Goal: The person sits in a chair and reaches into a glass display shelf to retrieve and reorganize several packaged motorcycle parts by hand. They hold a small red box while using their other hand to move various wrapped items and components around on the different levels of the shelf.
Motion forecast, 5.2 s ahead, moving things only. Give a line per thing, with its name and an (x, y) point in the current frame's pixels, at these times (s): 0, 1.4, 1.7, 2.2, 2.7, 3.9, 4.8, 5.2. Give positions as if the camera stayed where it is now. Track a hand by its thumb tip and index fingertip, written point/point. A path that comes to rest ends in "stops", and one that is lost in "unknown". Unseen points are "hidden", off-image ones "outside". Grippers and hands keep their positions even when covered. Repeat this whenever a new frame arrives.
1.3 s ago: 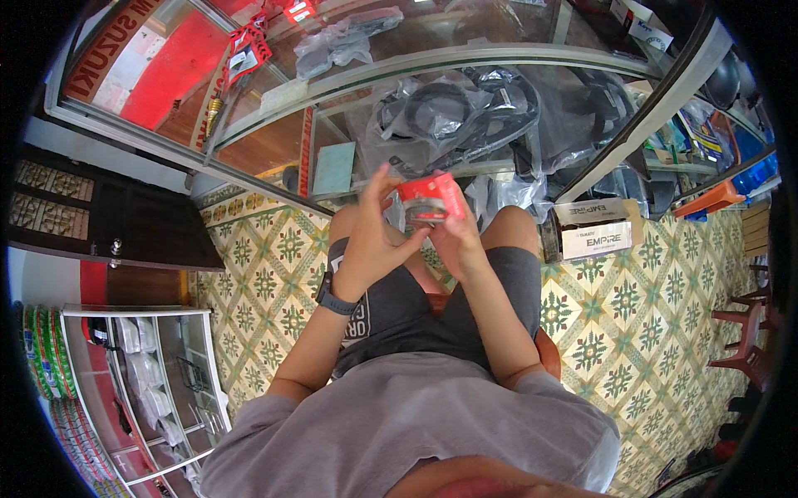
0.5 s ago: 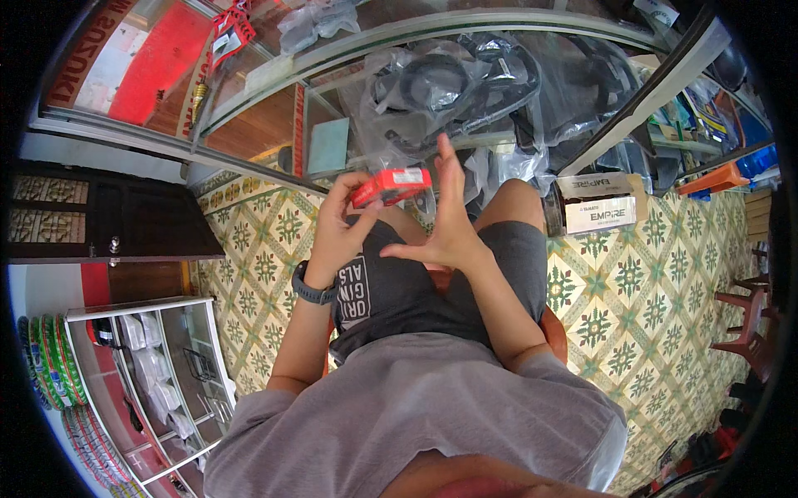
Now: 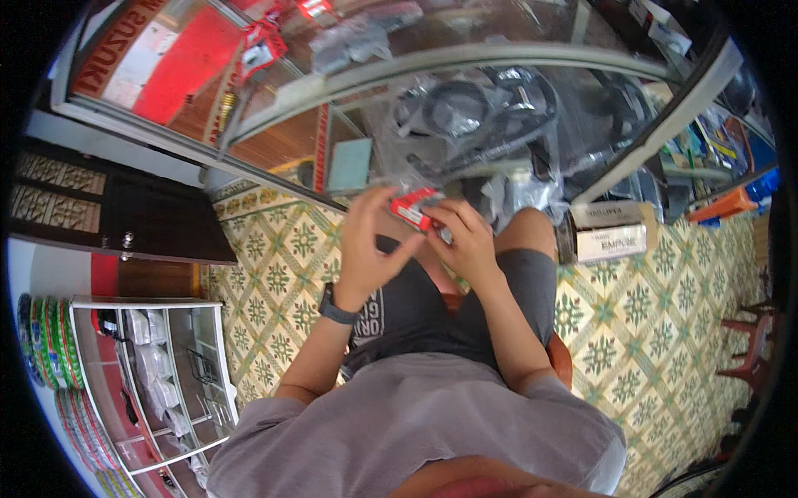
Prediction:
red brake shoe box: (418, 214) hidden outside outside outside outside outside hidden
red brake shoe box: hidden outside outside outside (324, 123) (413, 237) (403, 233) (396, 232)
brake shoes in clear plastic bag: (365, 41) (365, 41) (365, 41) (365, 41) (365, 41) (365, 41) (406, 32) (347, 64)
left hand: (409, 228)/(397, 191) outside outside outside (326, 166)/(233, 144) (377, 237)/(392, 235) (369, 236)/(390, 233) (359, 238)/(377, 234)
right hand: (432, 229)/(432, 210) (438, 221)/(442, 203) (439, 219)/(443, 200) (440, 212)/(445, 193) (438, 215)/(443, 192) (410, 17)/outside (399, 32)/(429, 13) (387, 73)/(393, 36)

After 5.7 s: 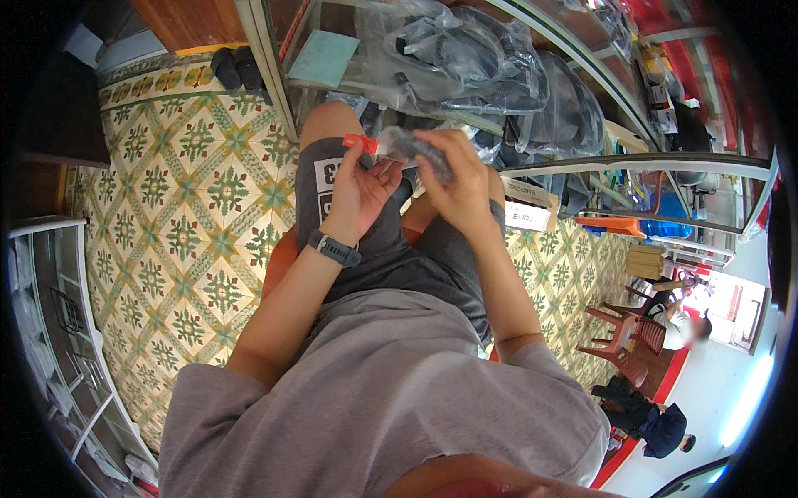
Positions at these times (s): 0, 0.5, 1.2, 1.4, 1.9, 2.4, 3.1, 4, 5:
red brake shoe box: (362, 144) (360, 143) (367, 140) (371, 142) (372, 140) (372, 146) (371, 150) (439, 120) outside
brake shoes in clear plastic bag: (414, 152) (405, 154) (371, 160) (371, 156) hidden hidden hidden hidden hidden
left hand: (356, 142)/(375, 141) (359, 144)/(363, 140) (347, 142)/(365, 138) (345, 143)/(364, 140) (342, 143)/(367, 141) (342, 141)/(366, 138) (342, 144)/(364, 144) (370, 156)/(375, 135) (354, 153)/(373, 148)
right hand: (420, 165)/(417, 138) (413, 169)/(403, 145) (380, 172)/(370, 150) (392, 169)/(387, 151) (392, 160)/(400, 139) (392, 157)/(395, 146) (380, 173)/(381, 157) (473, 144)/(482, 107) outside

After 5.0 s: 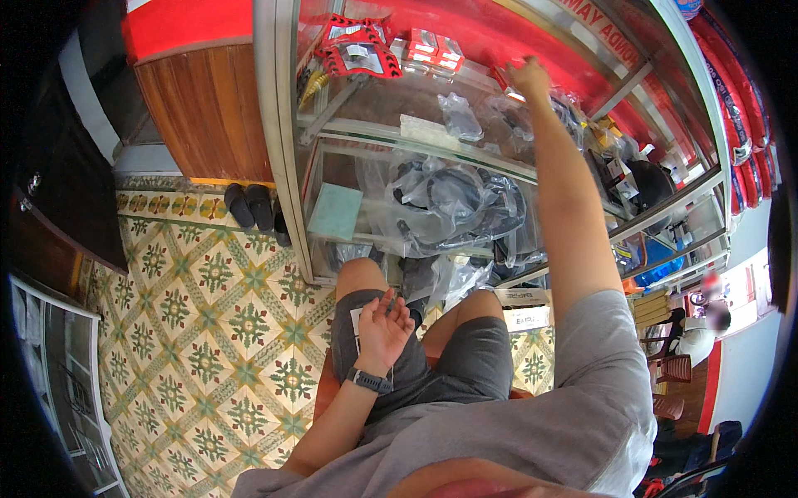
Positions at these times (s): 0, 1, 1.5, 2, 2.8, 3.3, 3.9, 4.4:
red brake shoe box: (519, 75) (396, 309) (389, 294) (411, 302) (401, 293) (391, 291) stops
brake shoes in clear plastic bag: (511, 118) (511, 118) (513, 110) (511, 107) (440, 322) (426, 312) (425, 302) (406, 297)
left hand: (377, 299)/(391, 293) (365, 286)/(401, 285) (364, 284)/(394, 280) (429, 312)/(394, 281) (372, 290)/(396, 288) stops
right hand: (505, 67)/(527, 59) (547, 122)/(554, 117) (516, 124)/(523, 115) (516, 118)/(518, 100) (437, 333)/(442, 309) (437, 314)/(427, 295) (429, 313)/(429, 294) (418, 308)/(421, 298)

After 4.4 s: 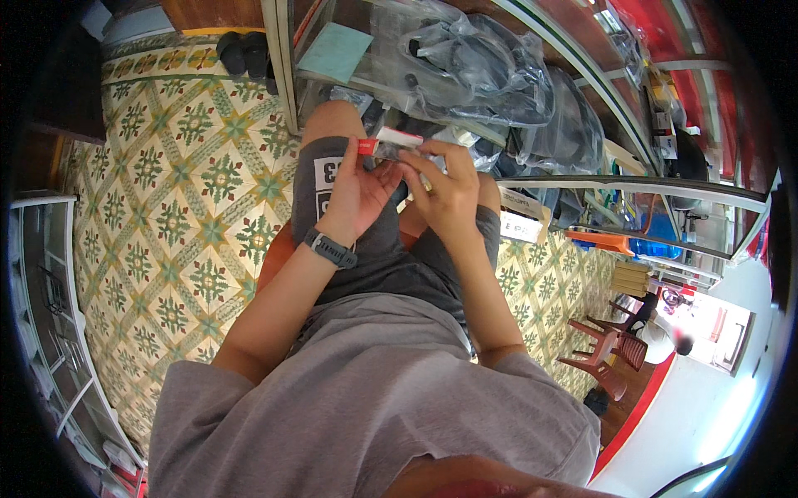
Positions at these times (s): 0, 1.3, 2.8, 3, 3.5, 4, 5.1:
red brake shoe box: (378, 143) (382, 148) (408, 170) (523, 109) outside outside outside
red brake shoe box: hidden hidden hidden outside outside outside (392, 173)
left hand: (355, 137)/(380, 140) (347, 137)/(372, 132) (416, 185)/(402, 137) (416, 186)/(402, 146) (417, 188)/(418, 172) (419, 190)/(417, 169) (420, 184)/(414, 153)
right hand: (409, 168)/(415, 155) (392, 166)/(396, 147) (410, 179)/(428, 142) (507, 152)/(541, 94) outside outside (448, 188)/(458, 141)

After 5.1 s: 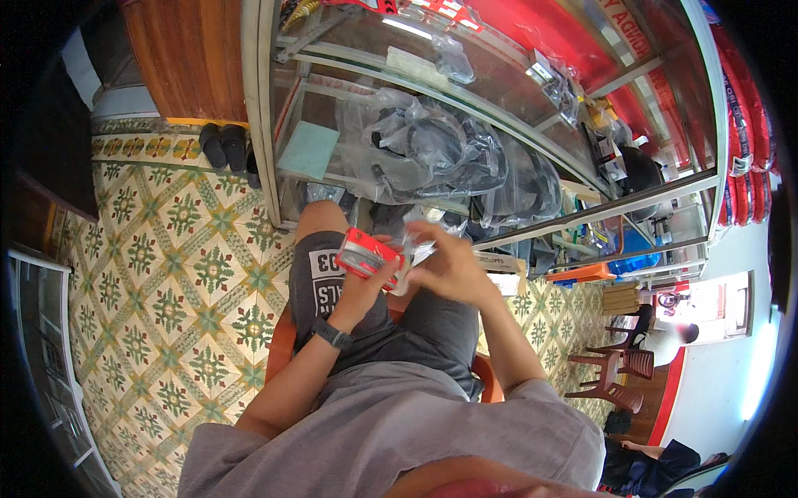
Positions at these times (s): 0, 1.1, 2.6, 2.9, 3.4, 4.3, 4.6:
red brake shoe box: (370, 259) (371, 250) (350, 252) (357, 252) stops
brake shoes in clear plastic bag: (451, 59) (448, 61) (377, 271) (365, 263) hidden hidden hidden
left hand: (396, 264)/(387, 238) (387, 270)/(383, 247) (327, 236)/(353, 238) (326, 235)/(365, 238) (329, 236)/(367, 238) (327, 235)/(362, 234) (325, 235)/(360, 236)
right hand: (419, 264)/(421, 223) (436, 54)/(452, 33) (379, 278)/(378, 258) (371, 280)/(372, 259) (371, 272)/(373, 260) (372, 275)/(373, 257) (374, 272)/(368, 255)

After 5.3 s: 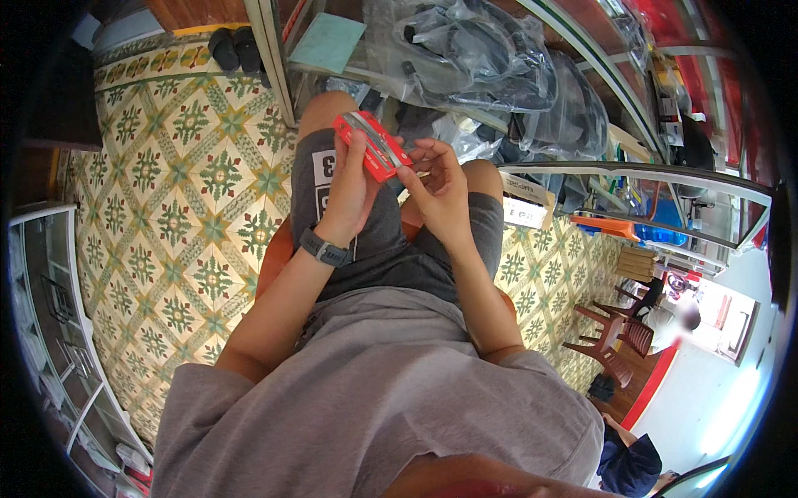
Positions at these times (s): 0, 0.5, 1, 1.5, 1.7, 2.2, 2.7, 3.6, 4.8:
red brake shoe box: (372, 144) (403, 170) outside outside outside outside stops
left hand: (356, 133)/(374, 122) (414, 183)/(398, 131) (423, 212)/(416, 180) (423, 221)/(416, 191) (422, 222)/(415, 190) (413, 221)/(404, 193) (391, 232)/(391, 206) (353, 235)/(370, 215) unknown
right hand: (399, 176)/(415, 141) (420, 187)/(425, 138) outside outside outside outside (514, 226)/(528, 215) (460, 254)/(461, 226) (389, 142)/(399, 119)

